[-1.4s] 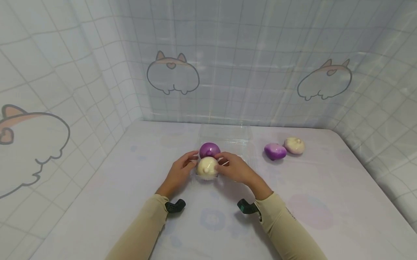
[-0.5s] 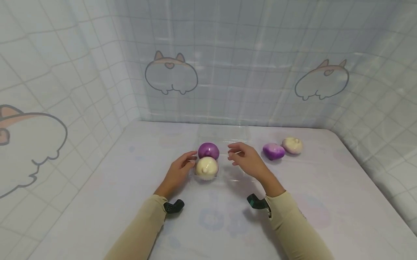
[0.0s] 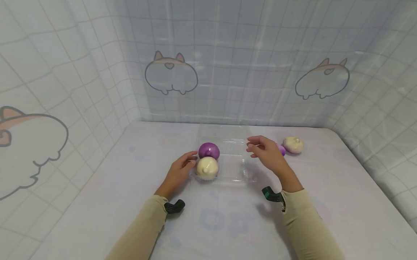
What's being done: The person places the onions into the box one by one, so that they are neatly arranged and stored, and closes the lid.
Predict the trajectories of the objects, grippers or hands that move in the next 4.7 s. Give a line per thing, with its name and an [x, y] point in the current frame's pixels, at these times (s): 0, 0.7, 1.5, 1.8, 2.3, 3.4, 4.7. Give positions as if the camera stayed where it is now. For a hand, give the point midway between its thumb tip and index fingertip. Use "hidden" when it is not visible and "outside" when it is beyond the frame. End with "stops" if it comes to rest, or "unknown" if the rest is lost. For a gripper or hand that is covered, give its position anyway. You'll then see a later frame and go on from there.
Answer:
right hand: [243, 143] [268, 138] [287, 140] [288, 144] [281, 148] [276, 148] [275, 145]

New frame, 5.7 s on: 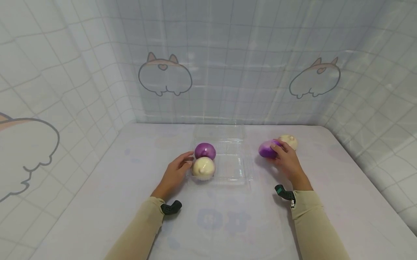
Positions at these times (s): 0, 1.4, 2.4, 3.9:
dark purple onion: [269, 149] [267, 149] [262, 149] [260, 145]
right hand: [269, 142] [263, 140] [262, 140] [262, 136]

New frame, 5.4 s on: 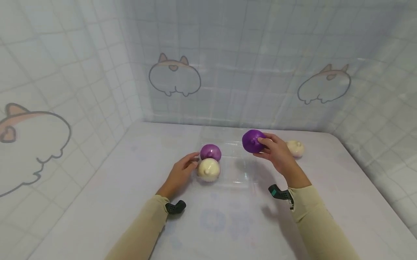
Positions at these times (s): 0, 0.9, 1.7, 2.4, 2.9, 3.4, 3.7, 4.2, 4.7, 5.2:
dark purple onion: [253, 141] [244, 145] [238, 147] [233, 152] [233, 155] stops
right hand: [255, 137] [243, 141] [237, 143] [231, 148] [230, 150] [231, 149] [232, 148] [234, 146] [235, 145] [240, 144]

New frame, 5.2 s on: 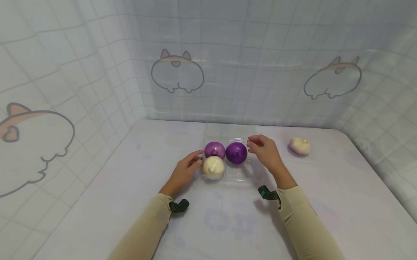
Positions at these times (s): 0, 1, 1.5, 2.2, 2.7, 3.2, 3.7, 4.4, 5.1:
right hand: [244, 141] [277, 141] [287, 144] [310, 142] [309, 144] [302, 144] [301, 143] [299, 144] [294, 143]

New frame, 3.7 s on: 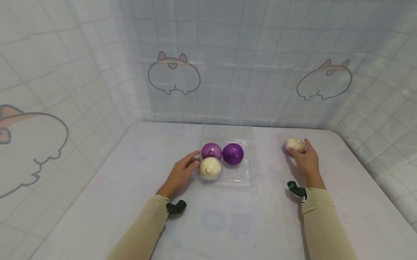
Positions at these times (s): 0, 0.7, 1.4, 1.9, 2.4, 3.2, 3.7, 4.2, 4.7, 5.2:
white onion with a pink tinge: [295, 147] [294, 146] [291, 146] [289, 146] [282, 146] [272, 145] [269, 143] [262, 143] [255, 146] [253, 149]
right hand: [295, 143] [293, 144] [289, 143] [287, 143] [280, 143] [271, 142] [267, 139] [260, 141] [253, 145] [250, 146]

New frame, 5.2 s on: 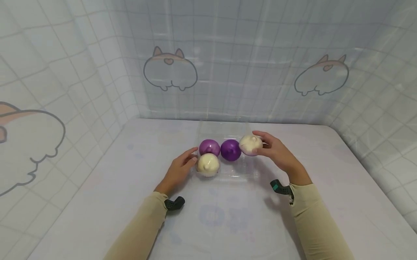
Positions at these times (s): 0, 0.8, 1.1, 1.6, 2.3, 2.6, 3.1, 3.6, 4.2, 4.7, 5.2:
white onion with a pink tinge: [251, 144] [248, 148] [244, 149] [242, 153] [240, 157] [238, 158] [238, 160] [236, 164] [234, 166] stops
right hand: [248, 142] [244, 146] [241, 148] [236, 151] [233, 156] [231, 157] [230, 159] [231, 160] [231, 162] [232, 161] [233, 156]

